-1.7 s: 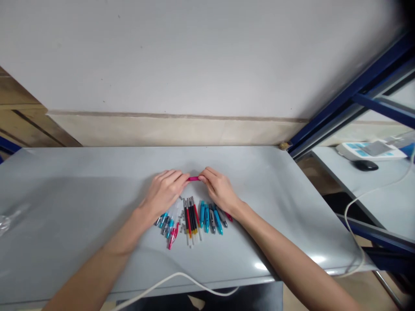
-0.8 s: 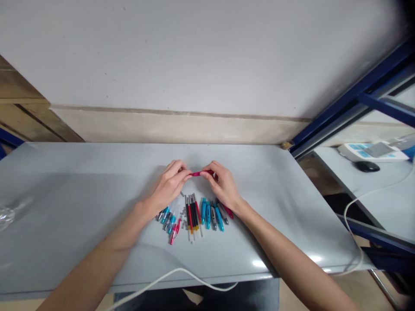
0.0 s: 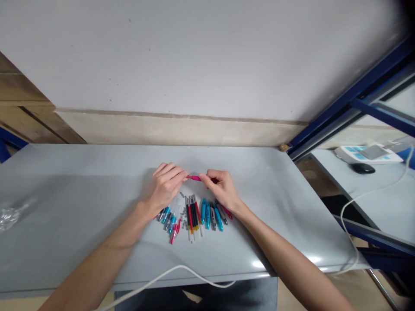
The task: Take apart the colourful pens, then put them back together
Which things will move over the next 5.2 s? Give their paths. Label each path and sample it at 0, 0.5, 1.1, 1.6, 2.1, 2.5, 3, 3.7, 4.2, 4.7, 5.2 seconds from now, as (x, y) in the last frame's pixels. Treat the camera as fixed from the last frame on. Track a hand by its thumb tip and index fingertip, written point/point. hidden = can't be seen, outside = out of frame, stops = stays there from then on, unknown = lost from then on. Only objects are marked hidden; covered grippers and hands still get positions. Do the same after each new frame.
clear pen barrel with pink clip: (157, 214) (157, 214) hidden hidden (155, 179) (168, 178) (171, 180) (170, 180) (183, 175) (179, 175) (178, 180)
red ink refill: (198, 215) (198, 215) (198, 215) (198, 215) (198, 215) (198, 215) (197, 208) (218, 173) (203, 165) (202, 166) (192, 174)
left hand: (188, 176)/(189, 177) (172, 165)/(181, 157) (164, 198)/(166, 196) (165, 194)/(168, 186) (168, 168)/(172, 156) (179, 166)/(184, 156) (185, 169)/(191, 160) (182, 169)/(192, 164) (190, 174)/(194, 170) (188, 172)/(192, 170) (191, 176)/(194, 176)
right hand: (201, 174)/(212, 189) (211, 168)/(212, 166) (198, 198)/(203, 199) (195, 190)/(197, 194) (200, 194)/(202, 197) (198, 191)/(199, 195) (197, 189)/(200, 194) (218, 154)/(215, 163) (217, 156)/(214, 161) (220, 154)/(216, 160) (196, 167)/(200, 181)

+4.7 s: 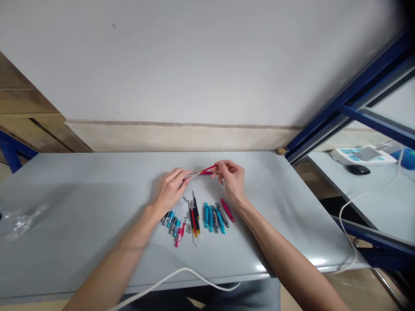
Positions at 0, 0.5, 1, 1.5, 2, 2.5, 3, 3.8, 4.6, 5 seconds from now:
clear pen barrel with pink clip: (183, 181) (182, 183) (179, 182) (179, 181) (176, 179) (171, 176) (176, 176) (180, 183) stops
red ink refill: (204, 171) (195, 179) (189, 175) (189, 176) (185, 172) (185, 175) (189, 173) (198, 180) (198, 180) (195, 182)
left hand: (190, 177)/(194, 174) (193, 180)/(196, 180) (189, 177)/(191, 177) (188, 177)/(190, 178) (184, 173)/(185, 176) (183, 173)/(184, 176) (188, 177)/(190, 179) (197, 183)/(196, 184) (194, 181)/(197, 180) (194, 182)/(197, 180)
right hand: (219, 160)/(216, 165) (197, 172)/(201, 185) unknown

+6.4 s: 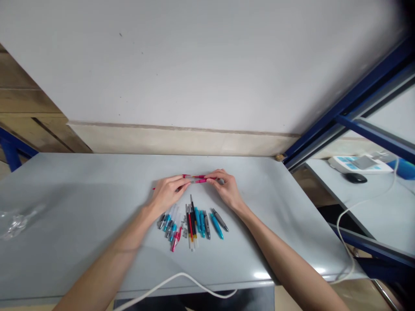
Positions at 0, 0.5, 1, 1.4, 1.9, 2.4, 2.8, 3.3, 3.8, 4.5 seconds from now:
clear pen barrel with pink clip: (180, 185) (180, 185) (180, 186) (182, 188) (181, 187) (182, 189) (185, 191) (189, 185) stops
pink pen grip section: (206, 181) (206, 181) (206, 183) (203, 187) (202, 189) (201, 189) (207, 192) (207, 188) stops
left hand: (189, 183)/(193, 182) (189, 184)/(193, 183) (191, 185)/(194, 184) (193, 189)/(196, 185) (192, 190)/(201, 184) (190, 191)/(205, 176) (193, 194)/(210, 180) (190, 185)/(192, 185) (192, 187)/(193, 185) (191, 187)/(189, 188)
right hand: (207, 178)/(204, 178) (207, 179)/(205, 178) (206, 180)/(204, 180) (205, 183)/(204, 185) (206, 189)/(204, 188) (207, 186)/(205, 186) (203, 191)/(201, 187) (208, 182)/(209, 192) stops

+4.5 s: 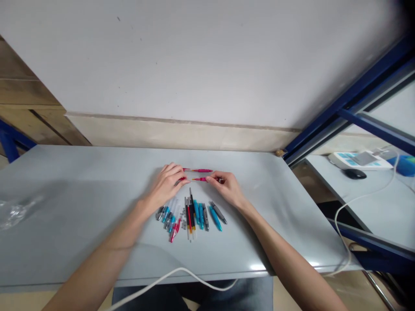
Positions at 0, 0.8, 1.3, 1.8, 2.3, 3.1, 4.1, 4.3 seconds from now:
clear pen barrel with pink clip: (186, 180) (188, 172) stops
clear pen barrel with grey clip: (160, 213) (160, 213) (163, 207) (171, 181) (173, 178) (178, 178) stops
black ink refill: (192, 206) (192, 206) (195, 203) (195, 203) (205, 180) (188, 175) stops
left hand: (190, 180)/(188, 181) (176, 179)/(180, 180) (168, 193)/(161, 194) (178, 178)/(173, 181) (182, 174)/(182, 176) (187, 176)/(187, 177) stops
right hand: (207, 176)/(209, 185) (196, 186)/(199, 190) (196, 187)/(199, 193) (197, 181)/(197, 187) (205, 164)/(202, 176) (195, 170)/(194, 174) (182, 214)/(183, 209) (182, 213)/(184, 209)

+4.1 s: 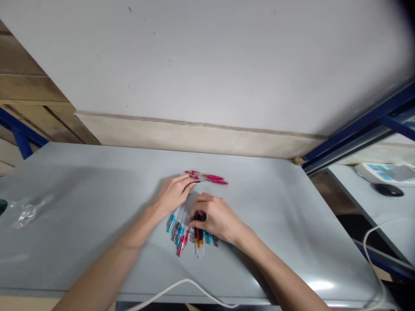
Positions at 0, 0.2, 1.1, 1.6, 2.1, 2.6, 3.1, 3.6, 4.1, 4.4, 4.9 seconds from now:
grey pen grip section: (231, 226) (231, 226) (231, 226) (231, 226) (231, 226) (231, 226) (227, 190) (212, 183) (212, 187) (212, 187) (210, 193)
small metal spring: hidden hidden (189, 218) (213, 178) (204, 186) hidden hidden hidden hidden hidden hidden
right hand: (190, 225)/(191, 220) (190, 223)/(192, 219) (190, 217)/(190, 217) (214, 178)/(217, 174) (205, 185)/(208, 181) (225, 197)/(226, 197) (226, 193)/(226, 195) (218, 180)/(216, 180) (216, 184)/(214, 185) (215, 188)/(214, 185) (210, 195)/(208, 194)

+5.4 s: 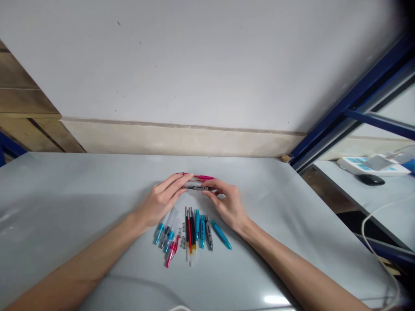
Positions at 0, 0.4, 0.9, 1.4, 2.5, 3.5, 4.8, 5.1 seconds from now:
left hand: (183, 190)/(195, 176) (185, 192)/(196, 182) (185, 195)/(199, 183) (185, 199)/(203, 188) (188, 189)/(187, 188) (188, 190)/(185, 192) (168, 209)/(157, 220) (169, 207)/(158, 217)
right hand: (206, 190)/(201, 186) (204, 189)/(200, 188) (203, 188)/(209, 204) (200, 192)/(203, 204) (209, 179)/(213, 196) (207, 182)/(222, 198) (193, 209)/(198, 211) (196, 203)/(200, 209)

